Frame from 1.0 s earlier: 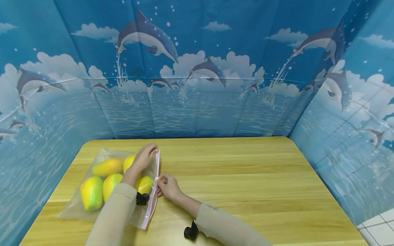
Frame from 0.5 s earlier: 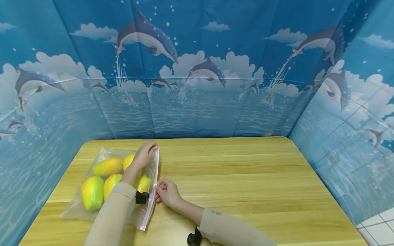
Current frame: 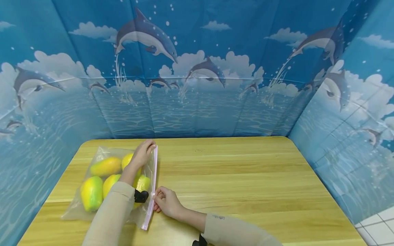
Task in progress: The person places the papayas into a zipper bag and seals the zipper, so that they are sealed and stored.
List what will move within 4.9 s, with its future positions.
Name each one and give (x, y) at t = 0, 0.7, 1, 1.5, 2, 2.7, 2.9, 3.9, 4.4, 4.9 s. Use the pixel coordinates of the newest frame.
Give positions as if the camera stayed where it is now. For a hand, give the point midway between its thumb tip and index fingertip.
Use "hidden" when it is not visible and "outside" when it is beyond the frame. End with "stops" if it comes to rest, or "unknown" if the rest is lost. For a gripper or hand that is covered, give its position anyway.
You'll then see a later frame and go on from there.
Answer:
right hand: (159, 197) (161, 199) (161, 200) (162, 199) (164, 195) (164, 191) (164, 191) (161, 199) (158, 207) (156, 215)

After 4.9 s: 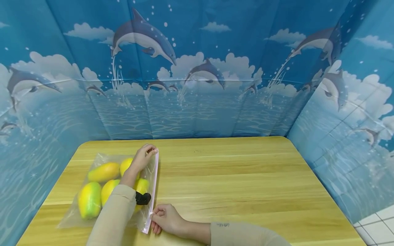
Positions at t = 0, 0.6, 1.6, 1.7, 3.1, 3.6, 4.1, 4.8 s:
clear zipper bag of papayas: (112, 190) (112, 193) (112, 194) (112, 194) (113, 193) (113, 193) (114, 193) (148, 188)
left hand: (163, 150) (163, 151) (163, 152) (163, 152) (104, 160) (86, 180) (94, 182) (127, 179)
right hand: (156, 219) (156, 230) (165, 183) (163, 182) (154, 186) (155, 186) (156, 186) (185, 178)

